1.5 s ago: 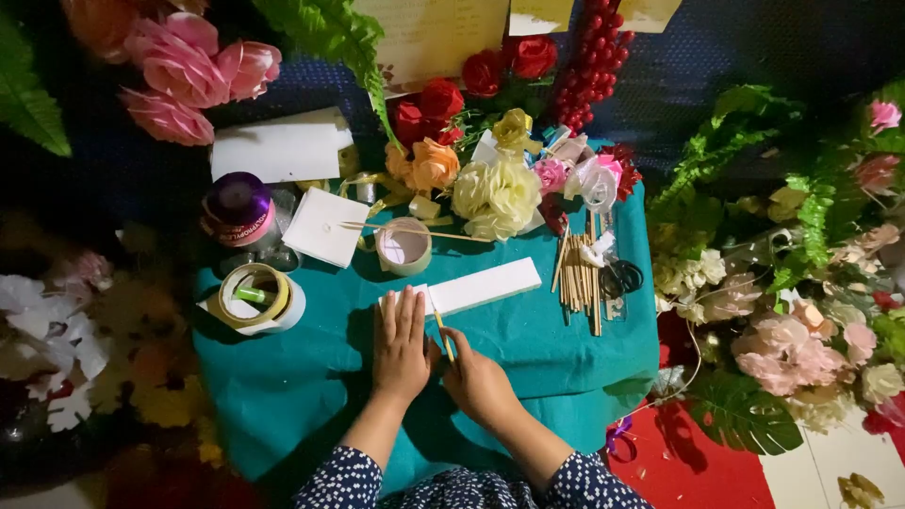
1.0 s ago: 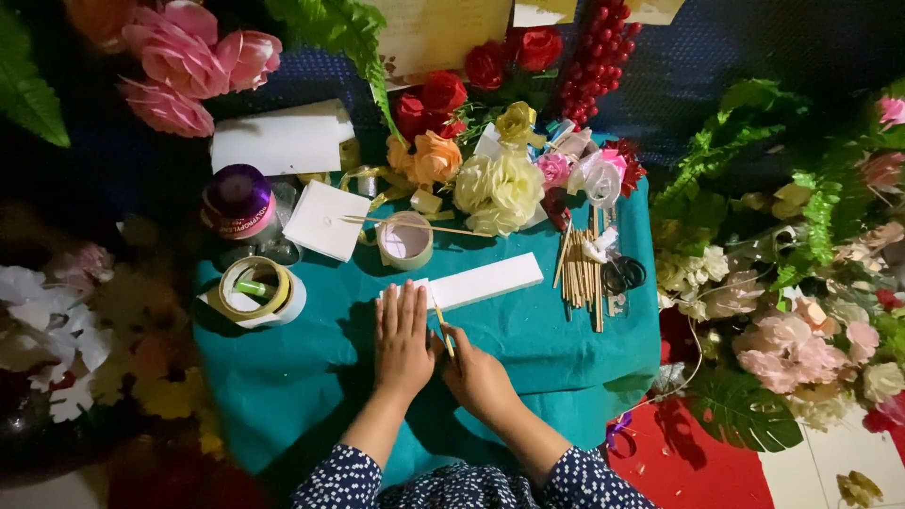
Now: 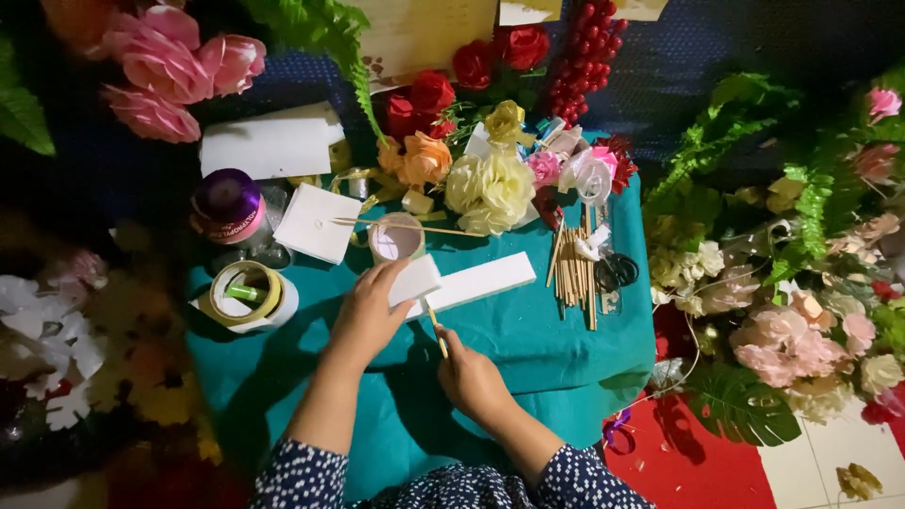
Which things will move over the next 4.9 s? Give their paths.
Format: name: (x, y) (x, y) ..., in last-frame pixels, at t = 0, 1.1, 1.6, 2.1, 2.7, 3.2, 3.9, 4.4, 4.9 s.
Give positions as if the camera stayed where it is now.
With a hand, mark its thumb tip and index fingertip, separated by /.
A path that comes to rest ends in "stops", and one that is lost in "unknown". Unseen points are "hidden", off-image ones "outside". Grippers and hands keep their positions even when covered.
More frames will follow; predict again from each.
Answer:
yellow craft knife: (438, 334) (440, 338) (441, 338) (441, 339) (440, 337) (479, 366) (486, 322) stops
short white foam block: (413, 281) (447, 286) stops
left hand: (409, 304)/(406, 261) (444, 307)/(446, 268) (445, 308)/(447, 273) (450, 291)/(447, 273) (446, 294)/(444, 275) stops
right hand: (441, 360)/(434, 329) (445, 359)/(436, 327) (443, 360)/(434, 328) (443, 359)/(435, 330) (446, 359)/(436, 329) (494, 410)/(483, 368) (495, 356)/(489, 311) (492, 354)/(483, 310) (492, 355)/(482, 308)

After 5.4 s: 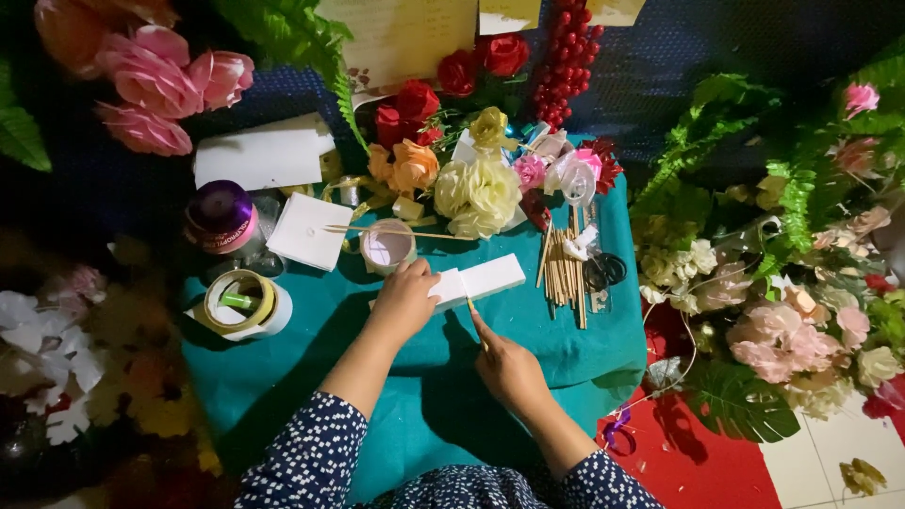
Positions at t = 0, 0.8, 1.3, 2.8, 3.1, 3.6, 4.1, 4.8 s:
short white foam block: (440, 288) (440, 289) (441, 289) (439, 281) (489, 264) (497, 270) (485, 273) (484, 274)
left hand: (435, 296)/(436, 277) (435, 296)/(437, 278) (434, 297)/(438, 277) (435, 300)/(435, 270) (487, 283)/(482, 253) (494, 292)/(488, 266) (481, 296)/(477, 267) (466, 265)/(473, 271)

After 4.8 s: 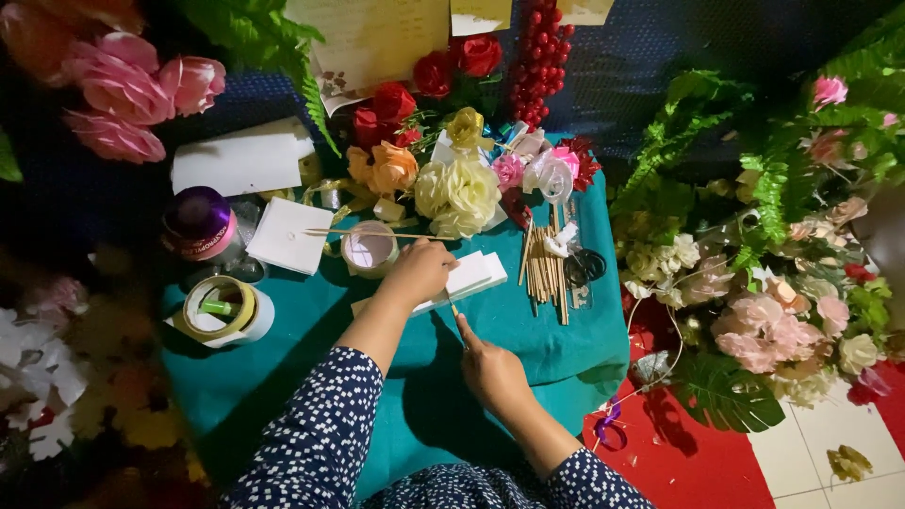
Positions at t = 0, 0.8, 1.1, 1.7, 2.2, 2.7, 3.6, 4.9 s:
yellow craft knife: (458, 320) (459, 320) (459, 320) (460, 321) (458, 319) (498, 345) (507, 318) (504, 314)
left hand: (445, 263)/(453, 269) (456, 291)/(459, 265) (457, 294)/(462, 266) (464, 288)/(462, 268) (457, 272)/(455, 271) (459, 276)/(457, 268) (466, 284)/(468, 259) (468, 284)/(469, 258)
right hand: (472, 356)/(459, 317) (474, 356)/(460, 317) (472, 357)/(460, 317) (471, 356)/(459, 316) (473, 355)/(459, 314) (508, 385)/(502, 340) (515, 340)/(503, 302) (513, 340)/(502, 306)

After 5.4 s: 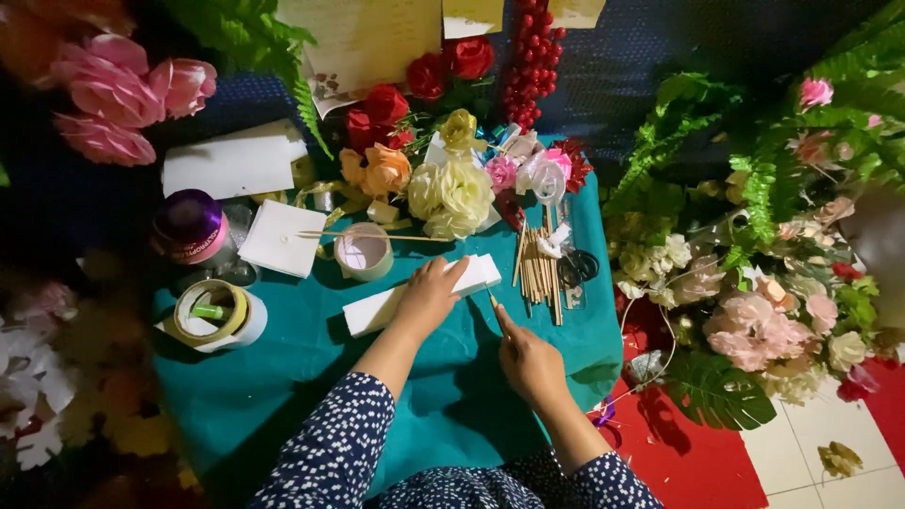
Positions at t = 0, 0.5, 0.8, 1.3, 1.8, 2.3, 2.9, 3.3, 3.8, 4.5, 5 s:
yellow craft knife: (499, 312) (463, 318) (463, 317) (463, 317) (463, 316) (480, 323) (551, 289) (565, 301) (530, 303) (499, 285) (506, 285)
long white foam strip: (421, 296) (389, 300) stops
short white foam block: (462, 274) (430, 283) stops
left hand: (455, 297)/(465, 261) (421, 303)/(432, 265) (426, 305)/(432, 266) (429, 303)/(432, 264) (430, 302)/(431, 265) (436, 296)/(429, 262) (431, 299)/(428, 266) (430, 301)/(427, 266) (429, 300)/(420, 273) (418, 305)/(417, 273) (421, 316)/(418, 273)
right hand: (509, 343)/(498, 305) (472, 356)/(460, 316) (473, 354)/(461, 317) (474, 352)/(462, 315) (476, 353)/(464, 315) (493, 355)/(481, 316) (570, 308)/(572, 298) (587, 318)/(590, 318) (548, 326)/(541, 328) (501, 296)/(506, 330) (512, 299)/(507, 324)

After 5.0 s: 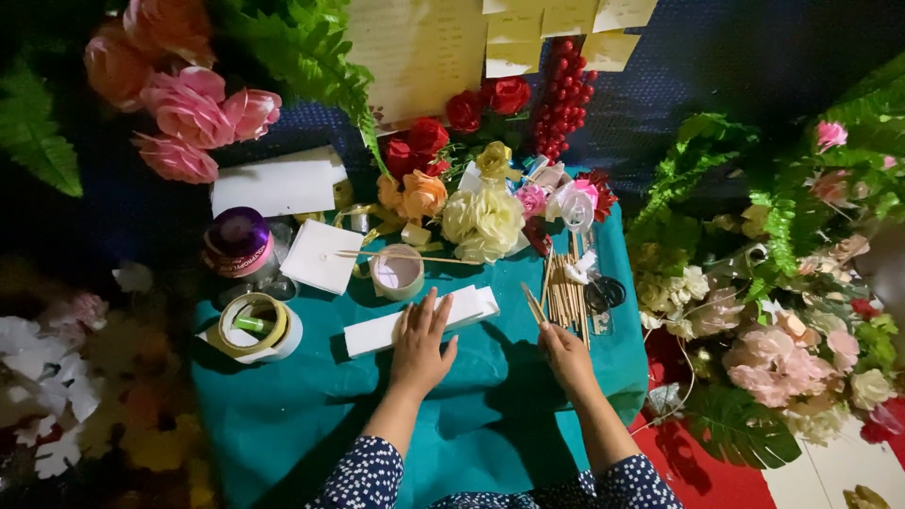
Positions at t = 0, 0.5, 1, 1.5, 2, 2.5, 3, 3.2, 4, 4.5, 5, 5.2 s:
yellow craft knife: (536, 310) (543, 310) (539, 307) (532, 306) (530, 310) (542, 312) (552, 313) stops
short white foam block: (458, 305) (458, 305) (458, 305) (458, 305) (458, 305) (458, 305) (458, 305) (458, 305) (455, 305) (416, 282) (369, 234) (378, 234)
left hand: (455, 336)/(455, 294) (453, 336)/(453, 294) (453, 336)/(453, 294) (452, 336)/(452, 294) (452, 335)/(452, 293) (452, 335)/(452, 295) (452, 335)/(452, 294) (451, 336)/(451, 295) (449, 328)/(448, 296) (415, 307)/(404, 283) (363, 242)/(328, 218) (380, 277)/(362, 251)
right hand: (542, 323)/(537, 348) (547, 329)/(536, 342) (547, 328)/(534, 343) (542, 323)/(538, 348) (538, 325)/(537, 352) (547, 331)/(537, 347) (557, 336)/(544, 332) (557, 329)/(544, 341) (557, 335)/(545, 325) stops

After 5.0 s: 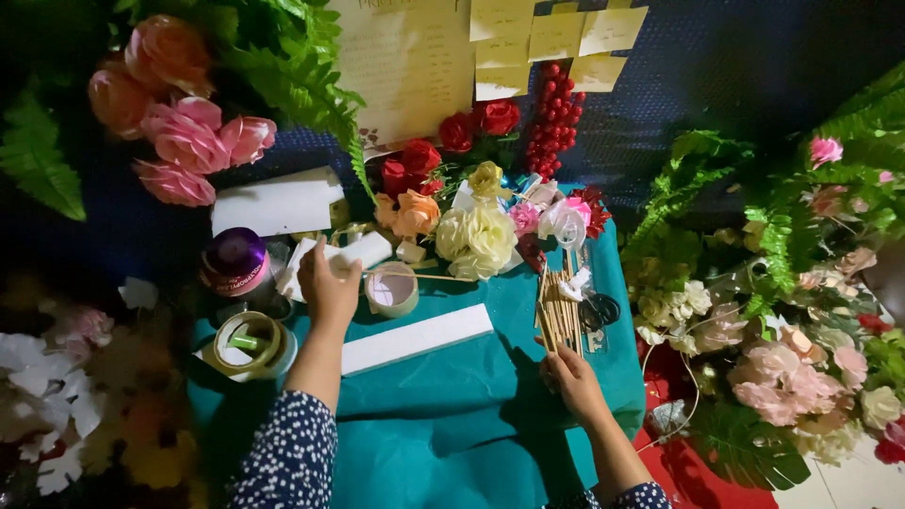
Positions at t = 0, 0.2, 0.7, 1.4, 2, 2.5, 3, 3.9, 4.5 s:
yellow craft knife: (547, 329) (546, 329) (547, 329) (552, 332) (472, 365) (484, 349) (482, 349) (728, 364) (488, 375)
long white foam strip: (416, 339) (416, 339) (418, 341) (421, 323) (446, 346) (456, 352) (457, 352) (437, 343) (466, 356)
left hand: (356, 261)/(322, 237) (373, 296)/(354, 270) (377, 372)/(358, 331) (386, 380)/(360, 345) (412, 410)/(385, 373) (423, 420)/(393, 381) (421, 419)/(394, 382) (405, 410)/(374, 372) (420, 429)/(400, 383)
right hand: (551, 351)/(533, 340) (551, 351)/(533, 340) (550, 351)/(533, 342) (553, 353)/(541, 336) (480, 391)/(464, 382) (472, 364)/(476, 348) (482, 358)/(481, 354) (710, 392)/(710, 367) (457, 377)/(431, 377)

